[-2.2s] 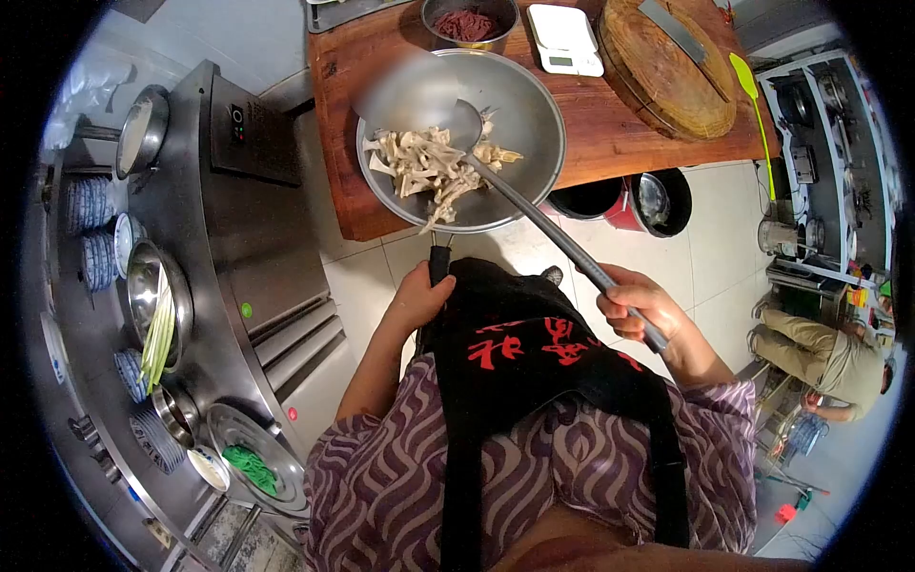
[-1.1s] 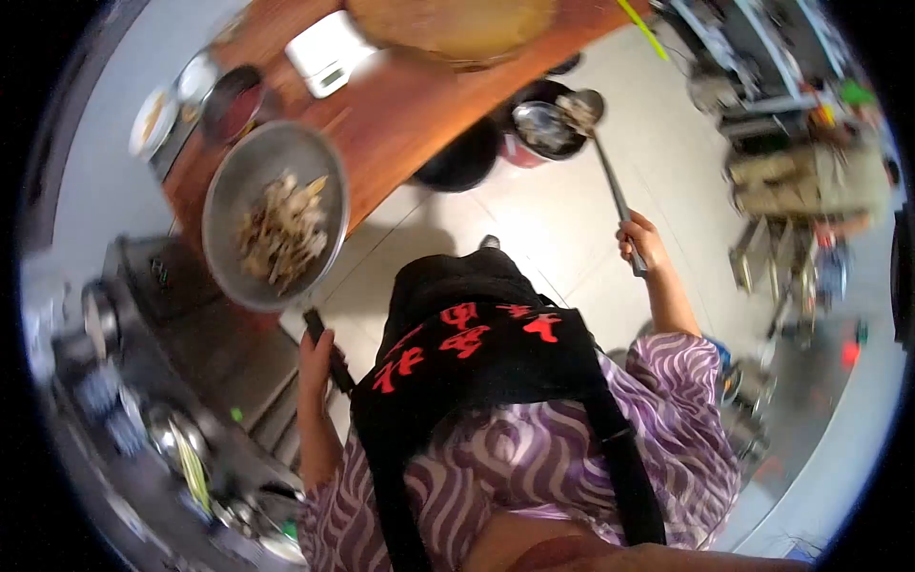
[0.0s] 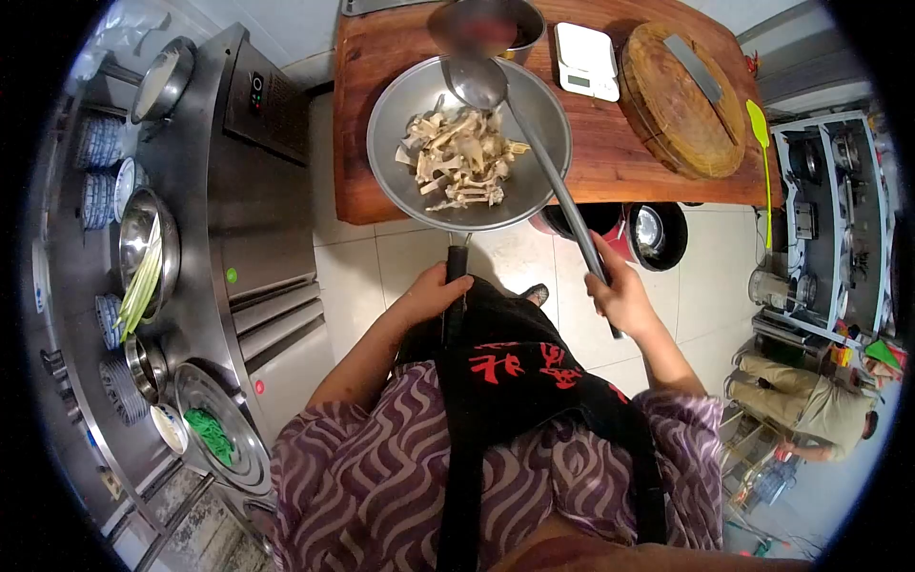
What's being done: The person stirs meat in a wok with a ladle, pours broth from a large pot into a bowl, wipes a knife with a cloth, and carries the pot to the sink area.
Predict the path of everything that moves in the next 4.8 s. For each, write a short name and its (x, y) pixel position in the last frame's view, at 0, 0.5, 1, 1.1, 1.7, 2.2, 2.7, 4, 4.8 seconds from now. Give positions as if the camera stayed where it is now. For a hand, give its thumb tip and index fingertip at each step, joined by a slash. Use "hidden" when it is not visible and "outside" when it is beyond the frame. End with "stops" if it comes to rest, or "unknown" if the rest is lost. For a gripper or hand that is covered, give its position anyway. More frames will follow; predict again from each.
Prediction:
steel wok with black handle: (469, 144) (465, 145) (467, 144) (467, 144) (469, 146) (468, 152) (480, 154) (512, 136) (512, 136)
long-handled steel ladle: (555, 183) (505, 224) (519, 233) (517, 232) (551, 243) (520, 251) (524, 237) (541, 211) (578, 217)
pile of pale bony meat pieces: (459, 154) (461, 167) (466, 163) (464, 162) (470, 164) (466, 166) (467, 174) (495, 144) (497, 149)
left hand: (470, 281)/(465, 280) (461, 280)/(450, 280) (463, 278)/(453, 278) (460, 276)/(453, 276) (468, 276)/(456, 276) (398, 219)/(389, 216) (395, 209)/(379, 196) (448, 177)/(438, 136) (445, 139)/(463, 121)
right hand: (592, 279)/(593, 234) (581, 333)/(563, 289) (604, 325)/(576, 299) (608, 323)/(575, 299) (621, 343)/(603, 301) (601, 341)/(577, 305) (595, 331)/(576, 298) (578, 304)/(569, 261) (605, 296)/(591, 261)

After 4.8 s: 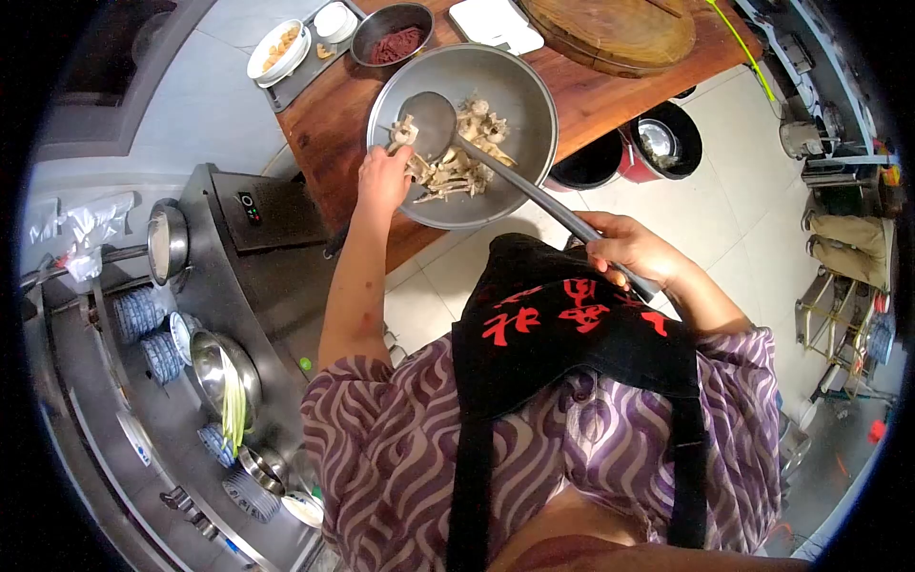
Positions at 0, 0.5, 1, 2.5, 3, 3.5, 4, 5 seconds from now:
long-handled steel ladle: (532, 190) (545, 182) (599, 167) (727, 167) (676, 134) (558, 166) (575, 149) (522, 194)
left hand: (404, 176)/(409, 153) (399, 135)/(398, 128) (439, 99)/(441, 82) (487, 154)/(484, 141) (360, 211)/(346, 188) (384, 241)/(372, 231) (403, 250)/(397, 248) (421, 247)/(417, 243)
right hand: (591, 252)/(569, 221) (603, 237)/(576, 214) (667, 228)/(633, 214) (725, 208)/(727, 197) (691, 257)/(696, 223) (610, 264)/(612, 223) (628, 257)/(632, 215) (586, 257)/(566, 246)

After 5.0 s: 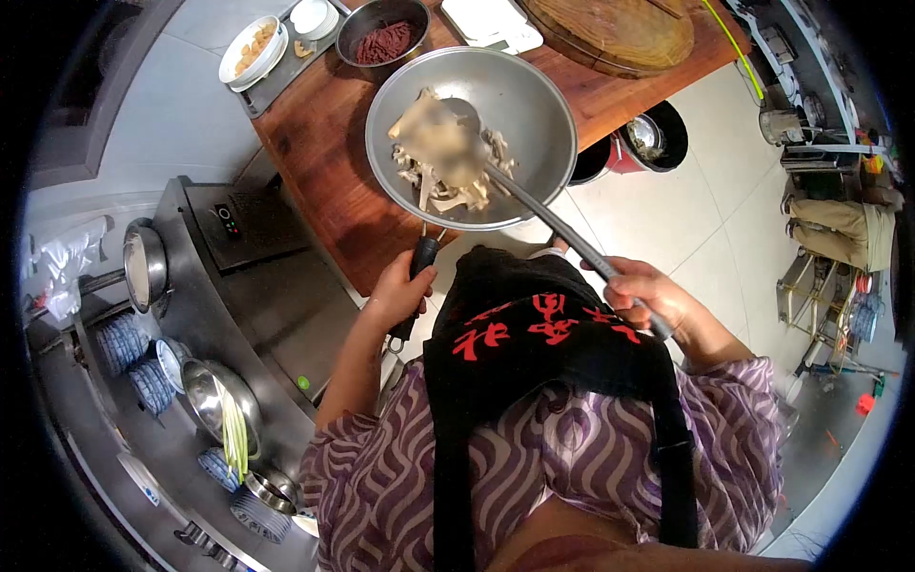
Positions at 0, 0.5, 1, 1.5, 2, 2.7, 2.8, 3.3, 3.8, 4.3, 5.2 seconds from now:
long-handled steel ladle: (546, 217) (545, 208) (604, 163) (566, 218) (572, 227) (577, 230) (564, 230) (589, 214) (739, 218) (708, 179) (620, 137)
pile of pale bony meat pieces: (448, 152) (466, 137) (478, 132) (443, 171) (438, 171) (446, 155) (446, 153) (455, 126) (470, 126) (466, 132) (471, 124)
left hand: (434, 270)/(426, 264) (437, 270)/(432, 270) (442, 272)/(434, 272) (446, 274)/(438, 271) (448, 273)/(438, 270) (449, 274)/(440, 272) (451, 274)/(441, 272) (456, 277)/(447, 278) (478, 273)/(474, 277) (487, 276)/(480, 279) (476, 283)/(464, 280)
right hand: (614, 284)/(589, 269) (638, 293)/(623, 248) (651, 253)/(646, 218) (643, 293)/(622, 275) (649, 301)/(622, 282) (653, 300)/(624, 286) (635, 306)/(611, 285) (674, 300)/(640, 281) (758, 291)/(741, 268) (707, 208)/(711, 192) (675, 255)/(672, 212)

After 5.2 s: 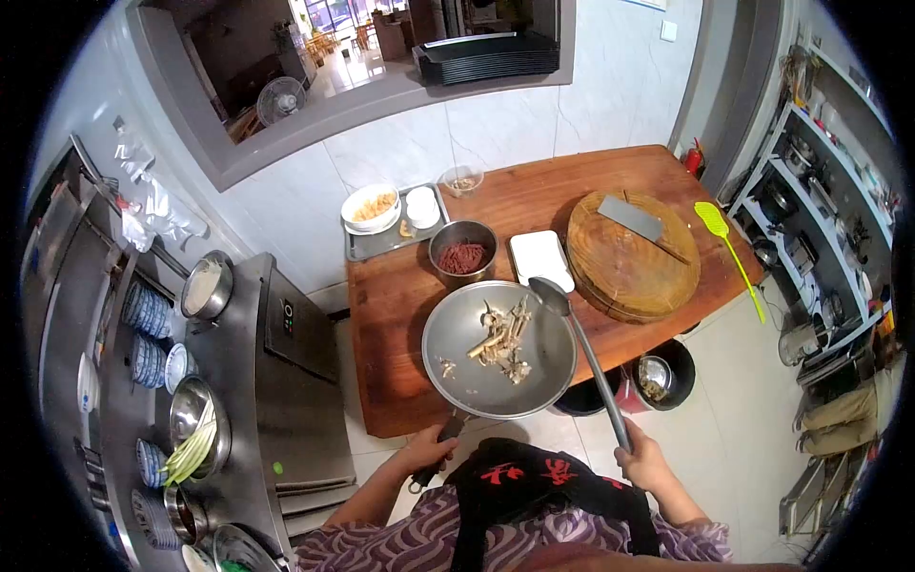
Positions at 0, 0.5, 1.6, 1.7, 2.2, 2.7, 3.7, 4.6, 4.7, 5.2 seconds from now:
long-handled steel ladle: (593, 363) (540, 385) (550, 420) (553, 418) (619, 411) (716, 400) (607, 365) (564, 420) (562, 419) (593, 372)
pile of pale bony meat pieces: (500, 340) (484, 356) (486, 368) (487, 367) (530, 348) (491, 345) (507, 346) (485, 390) (482, 387) (513, 336)
right hand: (620, 453)/(626, 422) (583, 451)/(578, 429) (609, 458)/(586, 457) (617, 451)/(590, 453) (664, 447)/(633, 444) (725, 439)/(712, 429) (636, 436)/(634, 412) (631, 454)/(612, 454) (633, 448)/(609, 452) (637, 425)/(626, 411)

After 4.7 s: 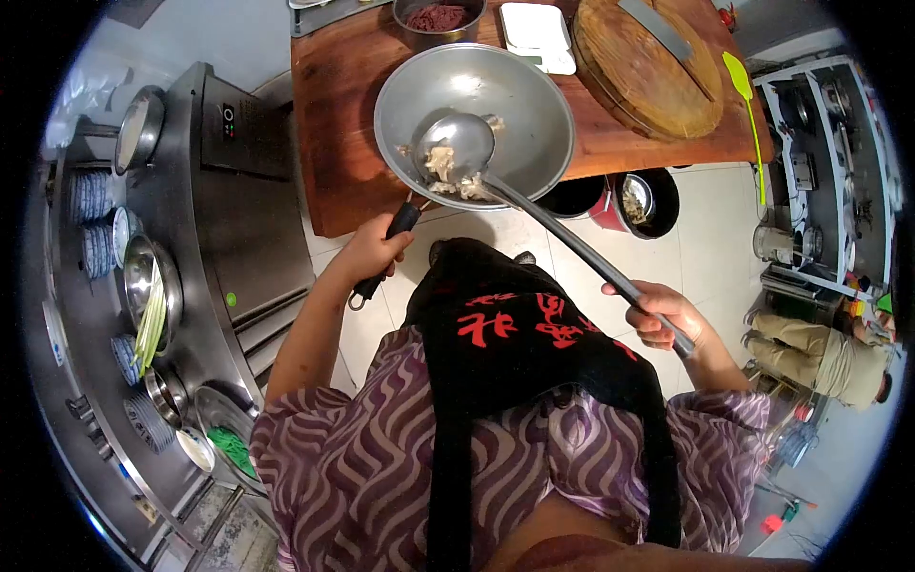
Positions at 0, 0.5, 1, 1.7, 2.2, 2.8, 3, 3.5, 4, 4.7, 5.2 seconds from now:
steel wok with black handle: (473, 129) (478, 123) (466, 116) (487, 113) (528, 129) (521, 126) (510, 125) (486, 120) (479, 118) (529, 129) (514, 173)
long-handled steel ladle: (559, 232) (606, 177) (545, 191) (543, 204) (683, 245) (698, 253) (711, 257) (588, 197) (523, 204) (721, 271) (730, 214)
pile of pale bony meat pieces: (450, 172) (494, 114) (438, 142) (430, 133) (600, 127) (639, 203) stops
left hand: (411, 236)/(403, 236) (407, 237)/(398, 235) (409, 234)/(400, 231) (410, 234)/(400, 231) (417, 243)/(411, 240) (420, 244)/(413, 235) (419, 247)/(413, 240) (417, 237)/(414, 238) (425, 241)/(417, 242) (429, 241)/(423, 243) (460, 278)/(453, 282)
right hand: (646, 299)/(612, 291) (651, 266)/(636, 241) (611, 267)/(588, 255) (614, 275)/(583, 267) (705, 347)/(683, 325) (688, 296)/(696, 282) (690, 307)/(699, 294) (626, 312)/(615, 275) (600, 326)/(580, 291) (684, 367)/(698, 339) (697, 329)/(713, 302)

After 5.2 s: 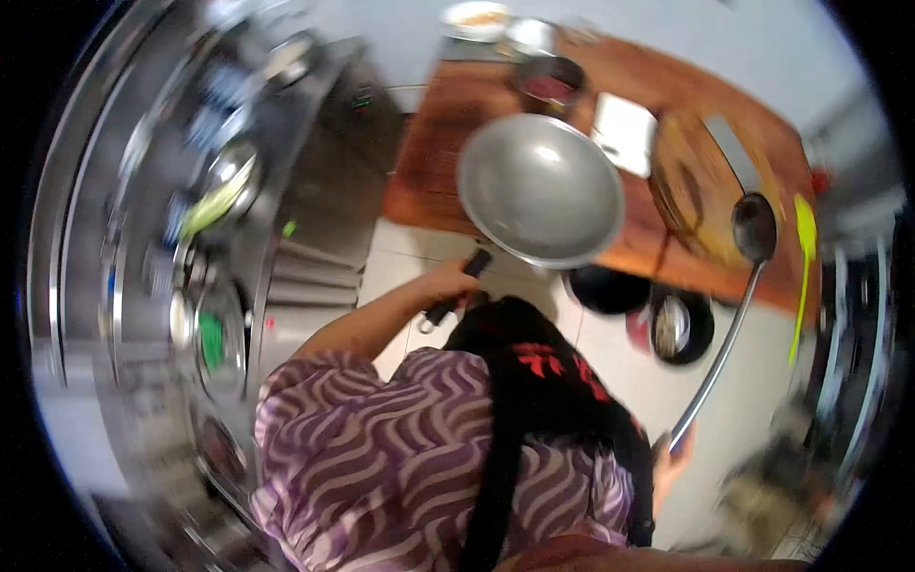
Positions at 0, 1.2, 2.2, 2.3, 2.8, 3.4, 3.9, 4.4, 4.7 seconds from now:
steel wok with black handle: (539, 192) (261, 472) (201, 450) (202, 446) (195, 437) (198, 434) stops
long-handled steel ladle: (735, 329) (262, 461) (199, 456) (200, 455) (203, 446) (215, 453) stops
left hand: (478, 287)/(471, 288) (317, 513)/(317, 513) (227, 478)/(230, 472) (228, 475)/(233, 471) (224, 467)/(226, 468) (235, 487)/(241, 487) (359, 520)/(375, 519) (516, 495)/(521, 488) (551, 546)/(555, 540)
right hand: (667, 434)/(693, 415) (291, 464)/(288, 456) (201, 447)/(206, 448) (202, 447)/(206, 447) (210, 450)/(214, 450) (221, 435)/(226, 433) (261, 469)/(265, 470) (390, 565)/(399, 565) outside

